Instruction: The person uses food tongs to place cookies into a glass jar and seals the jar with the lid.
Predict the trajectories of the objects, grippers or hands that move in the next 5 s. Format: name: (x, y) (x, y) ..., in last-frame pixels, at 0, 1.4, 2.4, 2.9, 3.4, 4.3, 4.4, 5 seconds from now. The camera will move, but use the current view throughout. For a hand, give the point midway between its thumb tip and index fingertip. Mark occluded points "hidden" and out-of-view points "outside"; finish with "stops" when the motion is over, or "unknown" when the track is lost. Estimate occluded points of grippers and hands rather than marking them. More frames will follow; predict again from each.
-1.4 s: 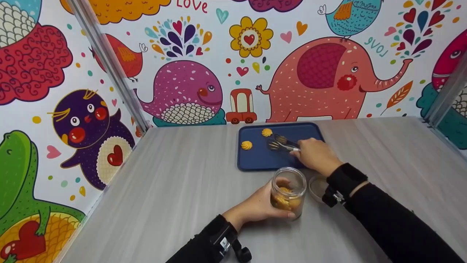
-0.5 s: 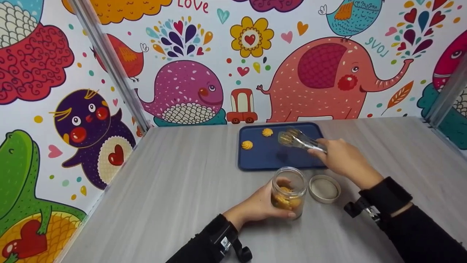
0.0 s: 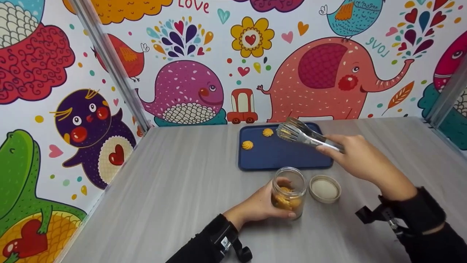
metal food tongs: (325, 143) (342, 168) (341, 170) (341, 169) (340, 165) (308, 151) (302, 150) (279, 148)
yellow swirl cookie: (288, 130) (293, 169) (294, 171) (287, 188) stops
right hand: (318, 149) (331, 177) (332, 177) (332, 177) (332, 173) (306, 158) (300, 156) (278, 152)

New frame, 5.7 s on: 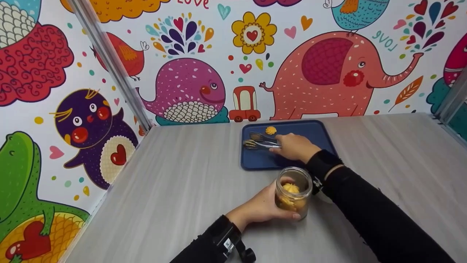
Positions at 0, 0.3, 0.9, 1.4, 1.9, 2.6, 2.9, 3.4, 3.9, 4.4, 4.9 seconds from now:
metal food tongs: (273, 144) (272, 144) (284, 147) (300, 150) (320, 154) (343, 143) (346, 139) (347, 141) (346, 158) (346, 167) (347, 172)
yellow swirl cookie: (250, 144) (251, 143) (262, 146) (274, 148) (295, 149) (313, 135) (311, 130) (303, 135) (295, 159) (295, 169) (296, 175)
right hand: (273, 148) (272, 150) (282, 151) (297, 155) (317, 159) (339, 149) (340, 145) (339, 149) (337, 167) (337, 176) (336, 181)

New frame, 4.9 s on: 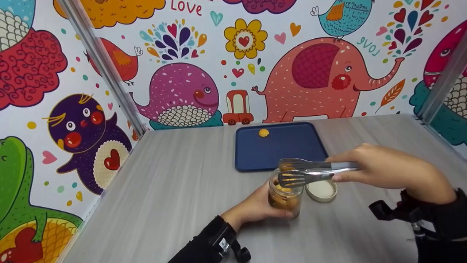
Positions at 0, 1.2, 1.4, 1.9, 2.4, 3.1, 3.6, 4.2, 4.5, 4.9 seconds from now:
metal food tongs: (336, 169) (335, 165) (332, 158) (319, 148) (301, 147) (282, 138) (281, 138) (285, 138) (291, 144) (301, 152)
yellow swirl cookie: (288, 175) (286, 188) stops
yellow swirl cookie: (263, 133) (263, 133) (263, 133) (263, 133) (263, 133) (263, 133) (263, 133) (268, 133) (274, 138) (283, 146)
right hand: (326, 178) (325, 174) (325, 166) (316, 154) (299, 152) (281, 142) (280, 143) (283, 147) (290, 152) (301, 161)

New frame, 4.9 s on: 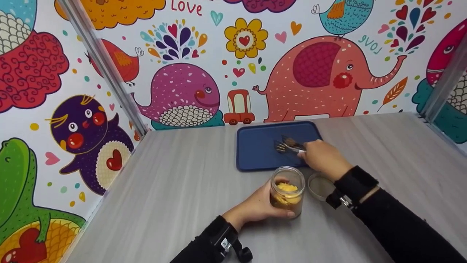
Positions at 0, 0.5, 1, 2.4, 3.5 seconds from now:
metal food tongs: (303, 151) (309, 158) (316, 156) (336, 151) (336, 170)
yellow swirl cookie: (284, 145) (290, 150) (290, 148) (290, 149) (289, 173)
right hand: (303, 160) (309, 166) (313, 158) (329, 160) (328, 178)

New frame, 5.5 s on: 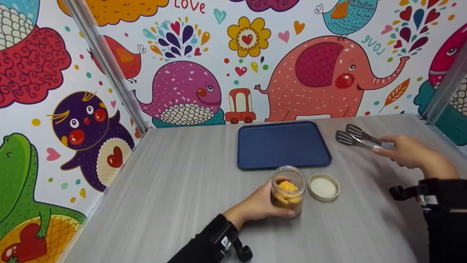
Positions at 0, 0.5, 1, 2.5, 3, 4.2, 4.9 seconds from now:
metal food tongs: (377, 145) (373, 148) (369, 151) (369, 157) stops
cream jar lid: (323, 186) (323, 186) (323, 186) (323, 186) (324, 187) (327, 180) (327, 178)

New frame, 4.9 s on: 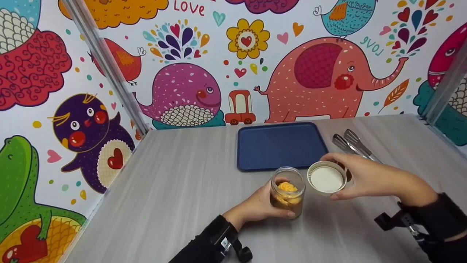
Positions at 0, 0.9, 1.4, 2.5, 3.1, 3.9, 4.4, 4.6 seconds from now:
cream jar lid: (326, 178) (324, 177) (324, 176) (312, 167) (294, 172) (288, 179) stops
right hand: (324, 184) (321, 183) (321, 183) (305, 172) (288, 175) (280, 182) (286, 179) (287, 183)

